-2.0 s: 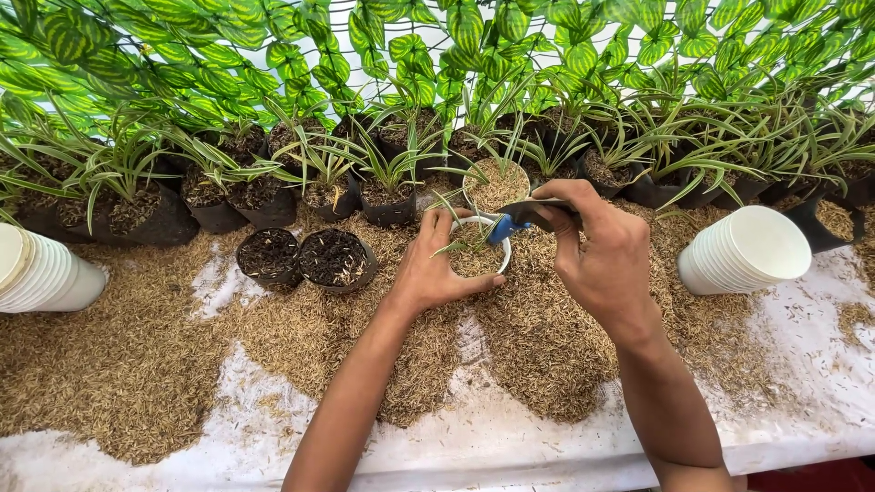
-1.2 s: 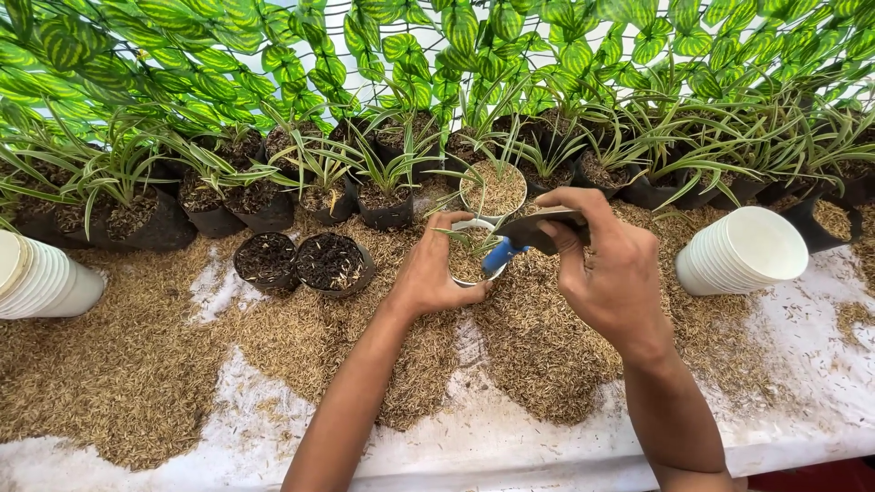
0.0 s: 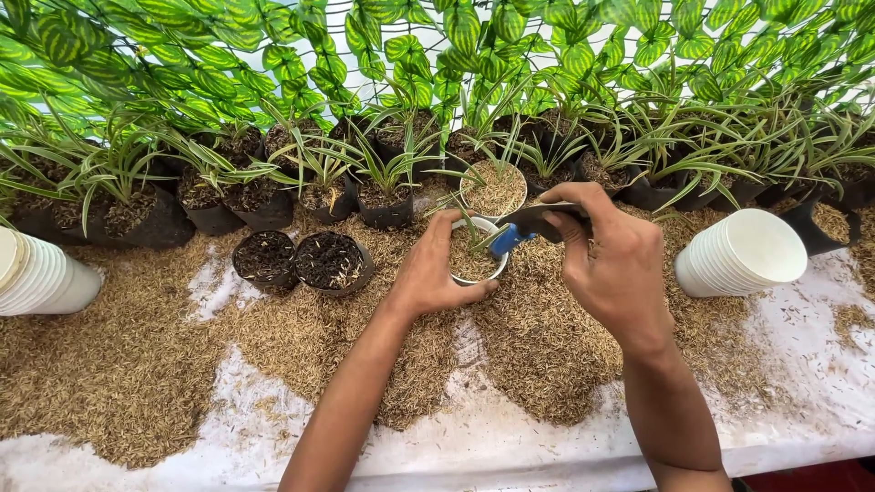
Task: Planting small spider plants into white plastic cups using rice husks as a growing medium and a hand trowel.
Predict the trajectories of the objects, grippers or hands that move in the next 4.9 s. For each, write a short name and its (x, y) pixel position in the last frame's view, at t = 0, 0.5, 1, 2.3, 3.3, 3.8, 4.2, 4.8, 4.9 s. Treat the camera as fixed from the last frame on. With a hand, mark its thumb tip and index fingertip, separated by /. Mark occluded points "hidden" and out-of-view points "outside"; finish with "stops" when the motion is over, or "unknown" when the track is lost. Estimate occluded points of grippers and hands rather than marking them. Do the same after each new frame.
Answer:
hand trowel with blue handle: (529, 225) (525, 228) (518, 235) (520, 232) (526, 219) (528, 226) (519, 233) (518, 230) (514, 236)
right hand: (551, 214)/(546, 198) (551, 217)/(542, 198) (539, 223)/(535, 202) (540, 217)/(534, 198) (547, 205)/(538, 186) (549, 209)/(539, 185) (536, 216)/(531, 196) (546, 210)/(540, 192) (535, 221)/(528, 200)

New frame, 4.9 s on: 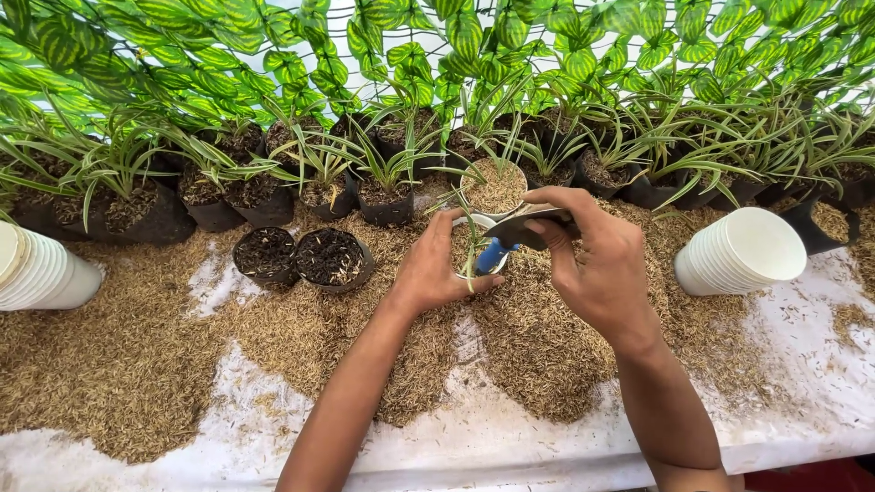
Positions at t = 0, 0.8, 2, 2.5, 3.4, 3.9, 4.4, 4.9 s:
hand trowel with blue handle: (513, 232) (494, 237) (500, 236) (505, 236) (517, 234) (521, 229) (518, 231) (512, 230)
right hand: (534, 218)/(527, 197) (517, 225)/(513, 209) (521, 225)/(509, 209) (534, 223)/(526, 201) (536, 219)/(527, 199) (547, 213)/(539, 193) (538, 215)/(529, 197) (534, 212)/(523, 196)

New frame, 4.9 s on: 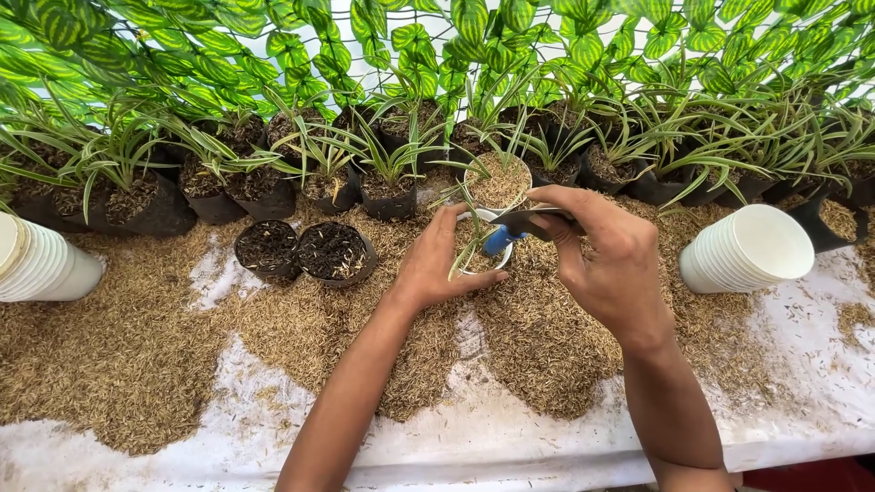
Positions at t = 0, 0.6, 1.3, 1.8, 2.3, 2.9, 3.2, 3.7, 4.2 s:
hand trowel with blue handle: (520, 225) (515, 226) (527, 215) (528, 214) (532, 221) (512, 234) (503, 237) (497, 236) (495, 240)
right hand: (542, 208)/(532, 191) (544, 211)/(536, 189) (552, 197)/(546, 181) (550, 197)/(542, 179) (551, 204)/(545, 178) (540, 215)/(537, 198) (527, 221)/(523, 206) (519, 225)/(515, 215) (519, 230)/(514, 225)

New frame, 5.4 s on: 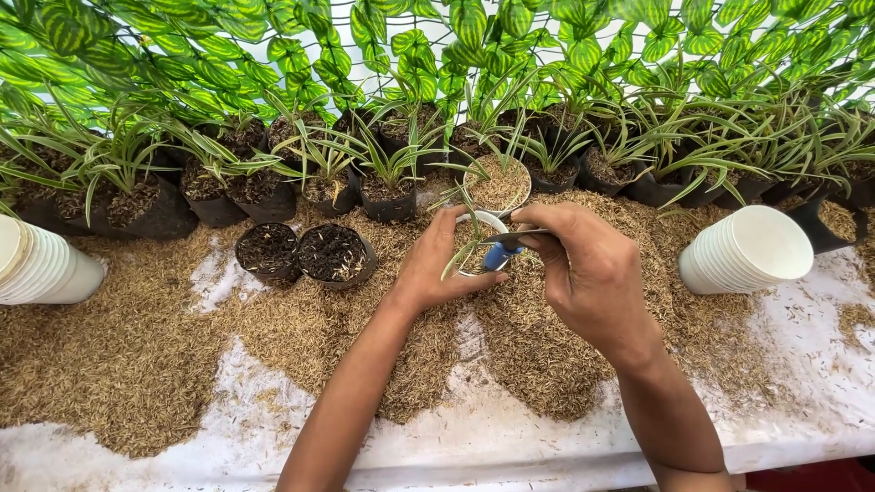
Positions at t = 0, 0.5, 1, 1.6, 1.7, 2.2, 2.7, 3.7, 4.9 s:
hand trowel with blue handle: (513, 242) (522, 231) (518, 235) (499, 241) (493, 244) (490, 245) (533, 219) (516, 225) (515, 226)
right hand: (528, 231)/(517, 219) (539, 219)/(529, 202) (535, 223)/(525, 205) (525, 228)/(514, 215) (515, 234)/(506, 222) (514, 231)/(505, 221) (554, 201)/(547, 178) (544, 206)/(540, 183) (540, 210)/(536, 186)

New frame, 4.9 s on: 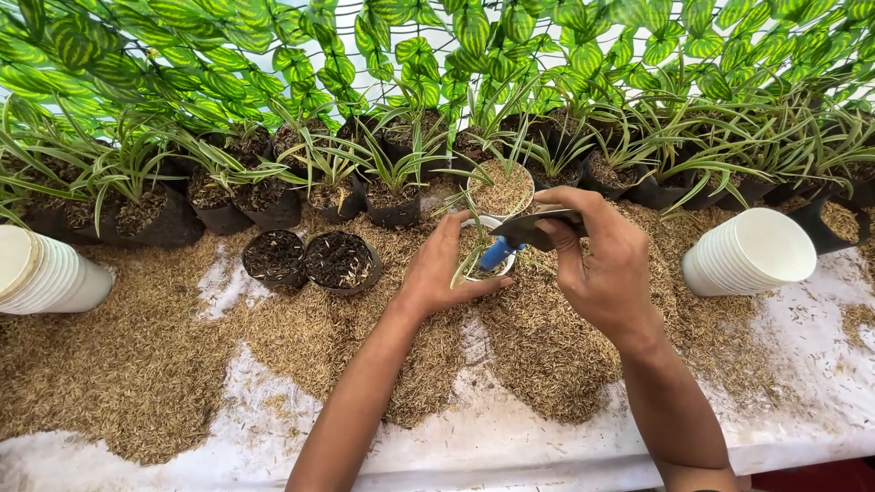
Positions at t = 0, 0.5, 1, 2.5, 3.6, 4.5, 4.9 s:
right hand: (545, 218)/(542, 194) (537, 225)/(531, 201) (548, 218)/(542, 207) (549, 223)/(542, 204) (544, 223)/(538, 202) (533, 224)/(545, 178) (513, 240)/(525, 168)

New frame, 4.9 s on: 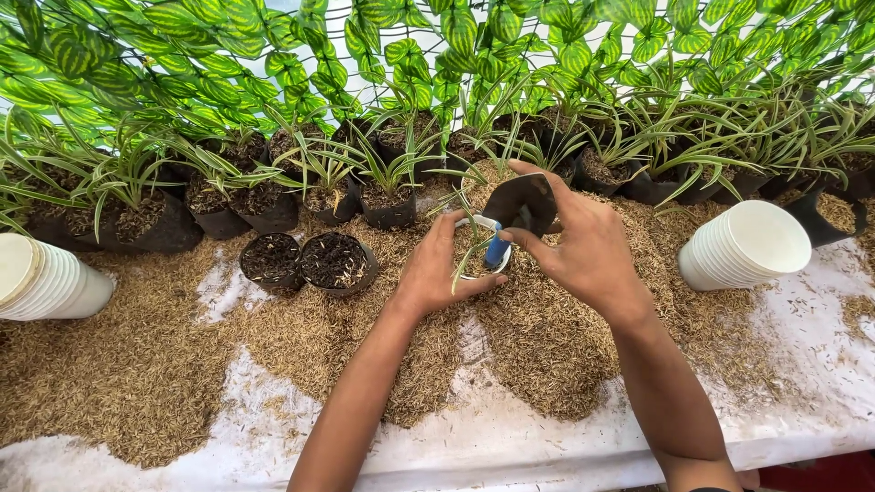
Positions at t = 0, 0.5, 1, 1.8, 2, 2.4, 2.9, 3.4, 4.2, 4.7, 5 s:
hand trowel with blue handle: (514, 216) (505, 190) (553, 157) (625, 278) (649, 312) (635, 325) (606, 299) (620, 297) (598, 266) (559, 253) (544, 245)
left hand: (500, 288)/(467, 215) (499, 286)/(467, 217) (496, 282)/(471, 210) (492, 277)/(474, 221) (494, 277)/(474, 222) (495, 276)/(475, 220) (495, 277)/(474, 220) (497, 277)/(475, 219) (495, 255)/(480, 230) (487, 249)/(477, 238) (484, 254)/(477, 237)
right hand: (504, 235)/(513, 163) (490, 222)/(500, 202) (560, 181)/(574, 156) (637, 293)/(664, 256) (654, 336)/(670, 315) (636, 354)/(655, 335) (602, 322)/(619, 303) (620, 323)/(637, 296) (602, 293)/(617, 270) (562, 283)/(577, 264) (557, 272)/(567, 249)

